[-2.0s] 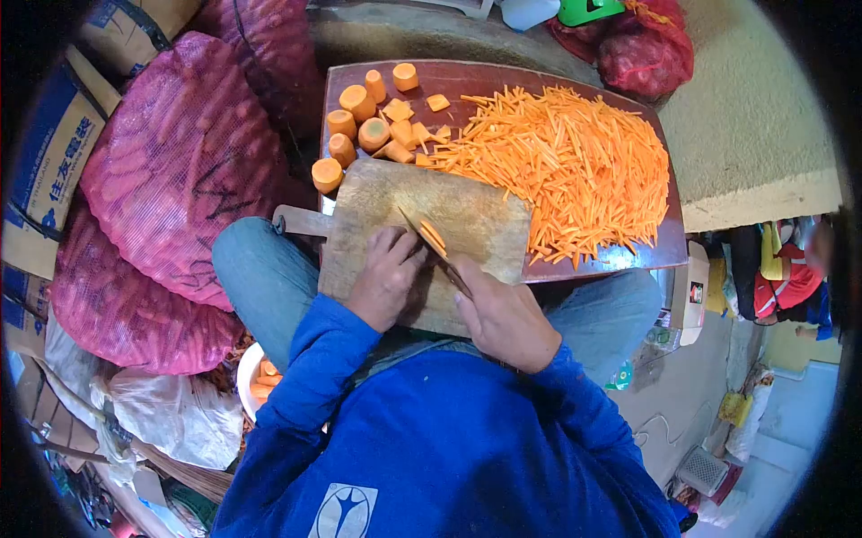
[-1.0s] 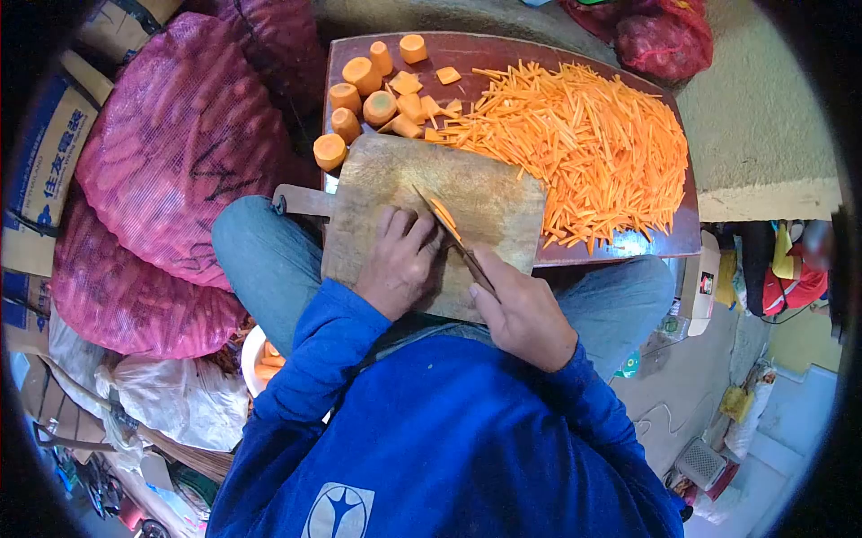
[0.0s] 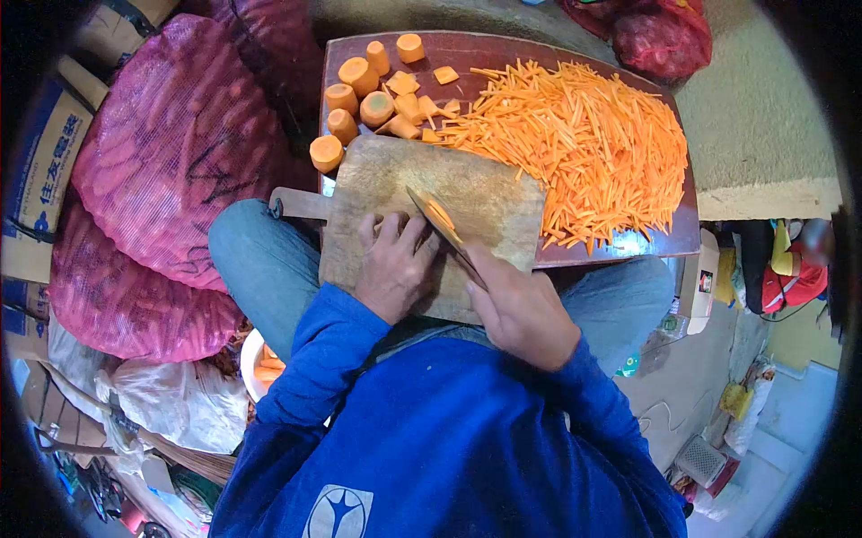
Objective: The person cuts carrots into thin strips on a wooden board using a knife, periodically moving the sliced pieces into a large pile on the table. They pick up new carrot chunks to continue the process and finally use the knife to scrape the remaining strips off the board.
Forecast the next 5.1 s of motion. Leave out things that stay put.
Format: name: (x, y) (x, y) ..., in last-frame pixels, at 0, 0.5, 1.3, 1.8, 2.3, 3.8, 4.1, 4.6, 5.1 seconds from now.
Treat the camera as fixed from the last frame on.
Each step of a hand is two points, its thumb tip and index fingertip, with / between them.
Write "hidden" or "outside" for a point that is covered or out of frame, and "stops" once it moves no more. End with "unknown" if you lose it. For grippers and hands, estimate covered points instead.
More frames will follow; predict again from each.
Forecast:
kitchen knife: (446, 235) (442, 245) (432, 239) (421, 226) (438, 253) (540, 150) (592, 122) (585, 127) (586, 166)
left hand: (432, 258)/(436, 236) (432, 259)/(435, 241) (427, 261)/(432, 240) (425, 256)/(430, 238) (420, 257)/(423, 239) (411, 237)/(406, 238) (411, 238)/(407, 237) (455, 216)/(457, 196) (556, 133)/(565, 84)
right hand: (470, 290)/(471, 244) (467, 300)/(466, 257) (457, 293)/(454, 251) (449, 281)/(446, 238) (458, 297)/(456, 257) (560, 184)/(562, 153) (608, 151)/(611, 128) (598, 169)/(603, 134) (585, 212)/(583, 171)

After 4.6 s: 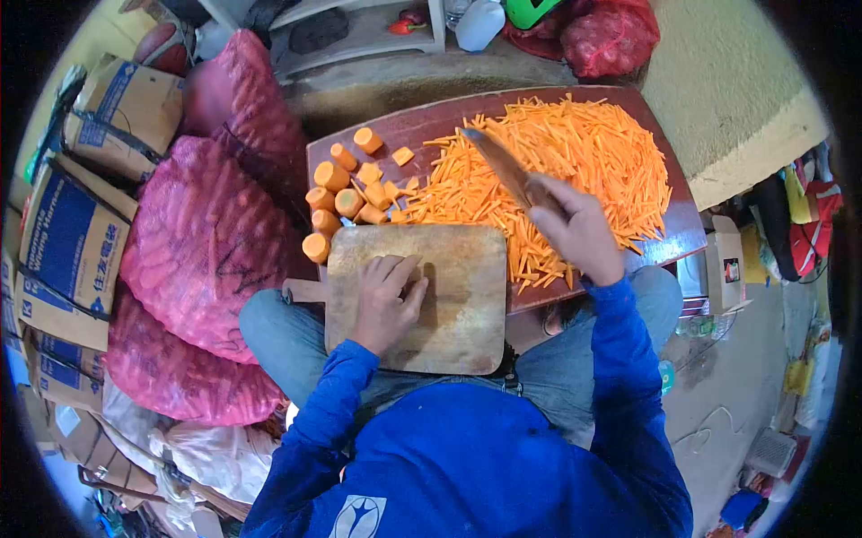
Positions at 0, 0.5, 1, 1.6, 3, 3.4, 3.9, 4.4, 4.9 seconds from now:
kitchen knife: (509, 171) (515, 210) (517, 214) (493, 211) (484, 218) (491, 229) (455, 259) (433, 309) (418, 295)
square carrot slice: (403, 156) (403, 156) (403, 156) (403, 156) (403, 156) (403, 156) (421, 280) (429, 287) (429, 286)
left hand: (421, 283)/(417, 266) (487, 186)/(483, 137) (505, 195)/(492, 144) (454, 150)/(448, 123) (397, 267)/(397, 256) (450, 200)/(439, 184) (419, 299)/(417, 283) (415, 310)/(416, 290) (412, 313)/(415, 292)
right hand: (533, 207)/(530, 170) (528, 253)/(511, 215) (527, 251)/(515, 218) (525, 258)/(510, 226) (512, 259)/(501, 232) (509, 267)/(495, 241) (487, 286)/(479, 258) (466, 350)/(454, 311) (447, 336)/(439, 302)

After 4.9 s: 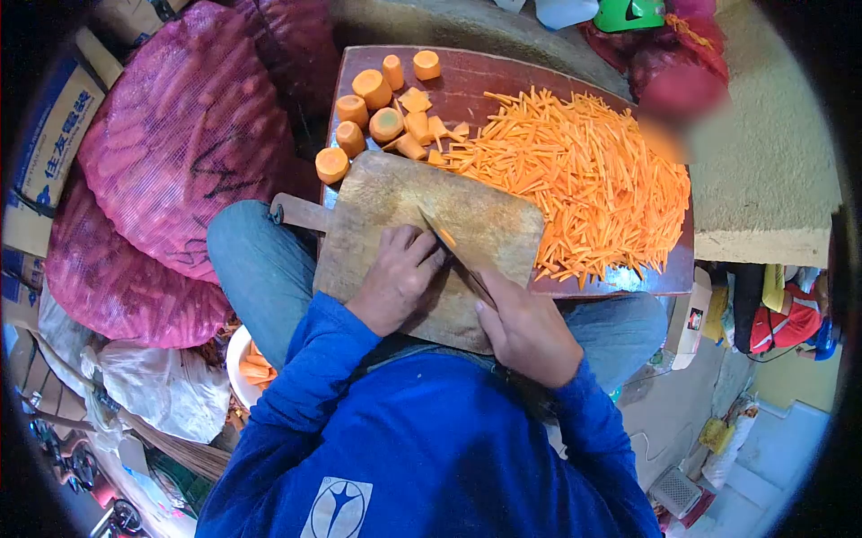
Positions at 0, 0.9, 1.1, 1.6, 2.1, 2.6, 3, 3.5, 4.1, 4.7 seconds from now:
kitchen knife: (457, 258) (454, 264) (450, 263) (445, 259) (440, 258) (459, 258) (514, 208) (534, 192) (533, 199) (529, 197)
small carrot slices: (415, 101) (415, 101) (415, 101) (415, 101) (415, 101) (415, 101) (415, 101) hidden hidden (441, 130)
left hand: (434, 274)/(445, 251) (432, 273)/(436, 253) (431, 274)/(435, 254) (430, 277)/(431, 261) (428, 276)/(428, 262) (424, 253)/(421, 248) (410, 242)/(409, 234) (442, 148)/(449, 123) (441, 136)/(452, 125) (441, 136)/(447, 127)
right hand: (479, 313)/(479, 273) (473, 315)/(475, 279) (476, 312)/(475, 276) (468, 306)/(465, 268) (463, 307)/(459, 271) (486, 311)/(486, 274) (529, 242)/(532, 211) (545, 226)/(544, 199) (537, 239)/(542, 206) (533, 243)/(536, 208)

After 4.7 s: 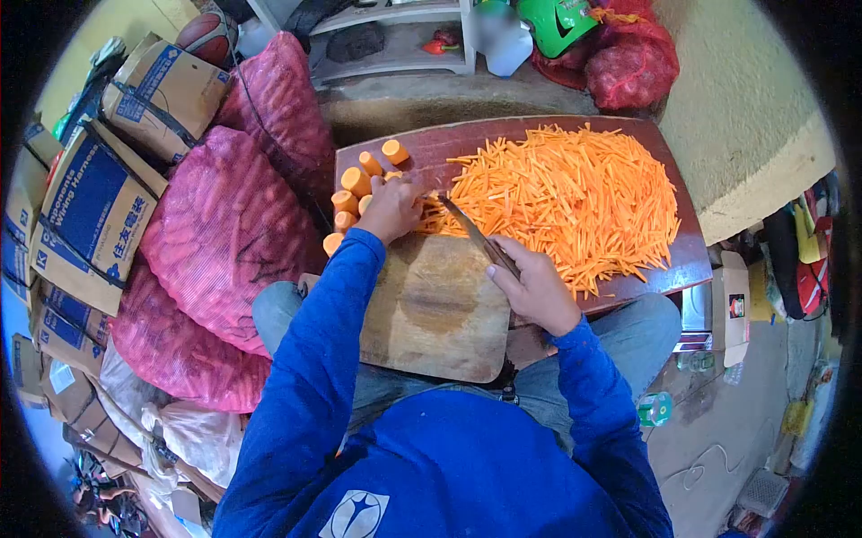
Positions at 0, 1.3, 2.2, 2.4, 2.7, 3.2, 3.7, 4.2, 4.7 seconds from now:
kitchen knife: (477, 235) (427, 290) (410, 278) (416, 287) (412, 288) (405, 280) (422, 282) (490, 211) (502, 211)
small carrot slices: (419, 202) (420, 286) (414, 278) (414, 279) (413, 278) (413, 276) hidden hidden hidden
left hand: (416, 207)/(420, 198) (417, 295)/(417, 281) (414, 300)/(412, 286) (412, 301)/(409, 286) (409, 301)/(406, 287) (409, 299)/(405, 287) (395, 284)/(392, 286) (419, 259)/(416, 252) (428, 203)/(431, 199)
right hand: (489, 272)/(488, 243) (449, 324)/(447, 293) (429, 312)/(427, 282) (434, 323)/(433, 295) (431, 323)/(430, 294) (424, 313)/(424, 286) (447, 317)/(447, 291) (506, 235)/(504, 221) (518, 250)/(518, 224)

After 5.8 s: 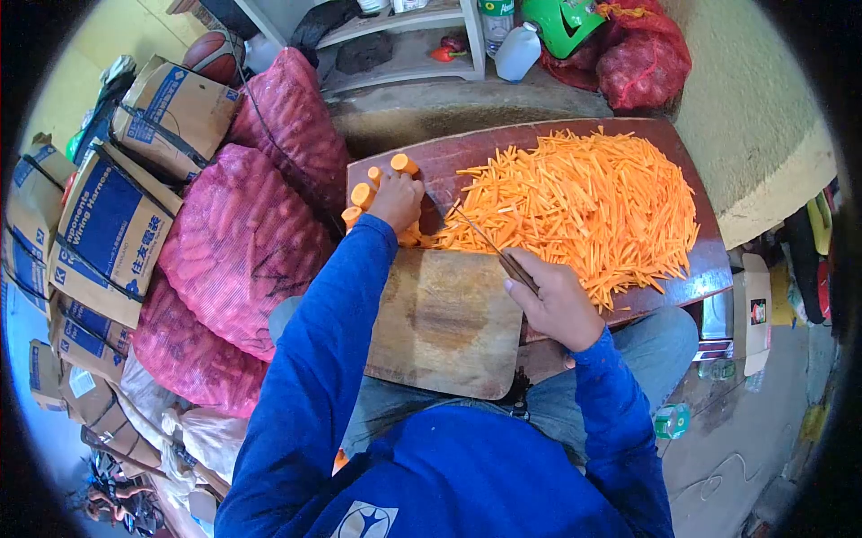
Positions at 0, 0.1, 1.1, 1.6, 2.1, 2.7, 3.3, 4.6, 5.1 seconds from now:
kitchen knife: (490, 245) (492, 245) (489, 261) (479, 305) (459, 295) (449, 312) (443, 327) (423, 309) (422, 317)
notched carrot slices: hidden hidden (456, 293) (449, 302) (435, 302) (438, 312) stops
left hand: (412, 200)/(409, 196) (413, 198)/(409, 196) (446, 325)/(462, 301) (436, 322)/(438, 306) (424, 321)/(432, 300) (432, 330)/(435, 309) (432, 332)/(436, 311) (426, 331)/(428, 312) (420, 330)/(422, 311)
right hand: (509, 284)/(509, 257) (509, 284)/(509, 257) (503, 295)/(498, 266) (494, 344)/(495, 321) (473, 329)/(472, 305) (467, 349)/(467, 321) (462, 374)/(462, 342) (443, 347)/(440, 323) (444, 353)/(439, 326)

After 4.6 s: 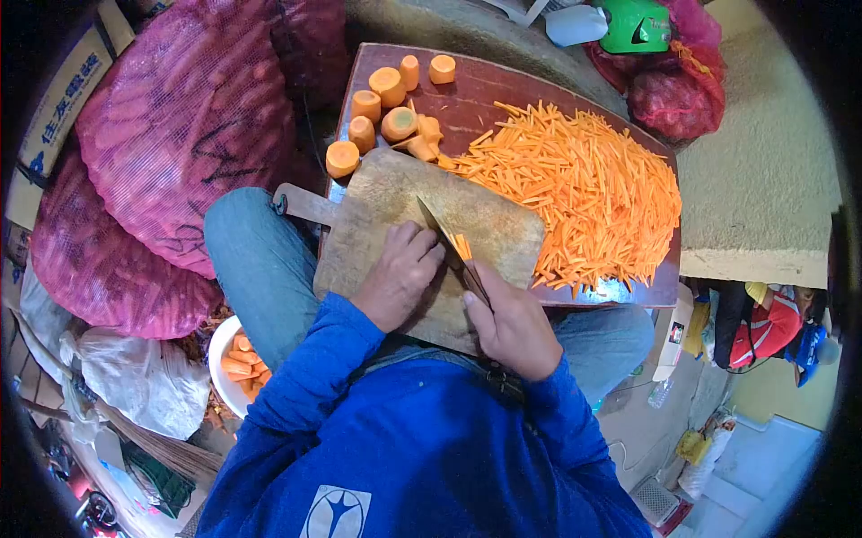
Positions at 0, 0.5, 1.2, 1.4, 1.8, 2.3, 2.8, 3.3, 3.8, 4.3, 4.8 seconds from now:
kitchen knife: (451, 247) (454, 258) (455, 257) (448, 249) (479, 237) (525, 221) (568, 205) (551, 215) (543, 216) (517, 236) (493, 252)
small carrot piece: hidden hidden hidden hidden (428, 128) (428, 128) (428, 128) (442, 162) (459, 203) (476, 250) (473, 254)
left hand: (435, 271)/(442, 248) (428, 268)/(436, 245) (428, 271)/(435, 249) (428, 271)/(437, 247) (429, 266)/(432, 252) (421, 243)/(421, 236) (431, 189)/(438, 173) (427, 135)/(430, 116) (453, 162)/(462, 150) (467, 261)/(474, 233) (462, 265)/(471, 247)
right hand: (470, 299)/(471, 269) (476, 308)/(475, 274) (470, 307)/(472, 273) (467, 300)/(468, 267) (490, 294)/(494, 267) (537, 259)/(539, 226) (571, 248)/(573, 223) (554, 262)/(558, 240) (546, 262)/(551, 234) (528, 278)/(528, 250) (511, 299)/(509, 274)

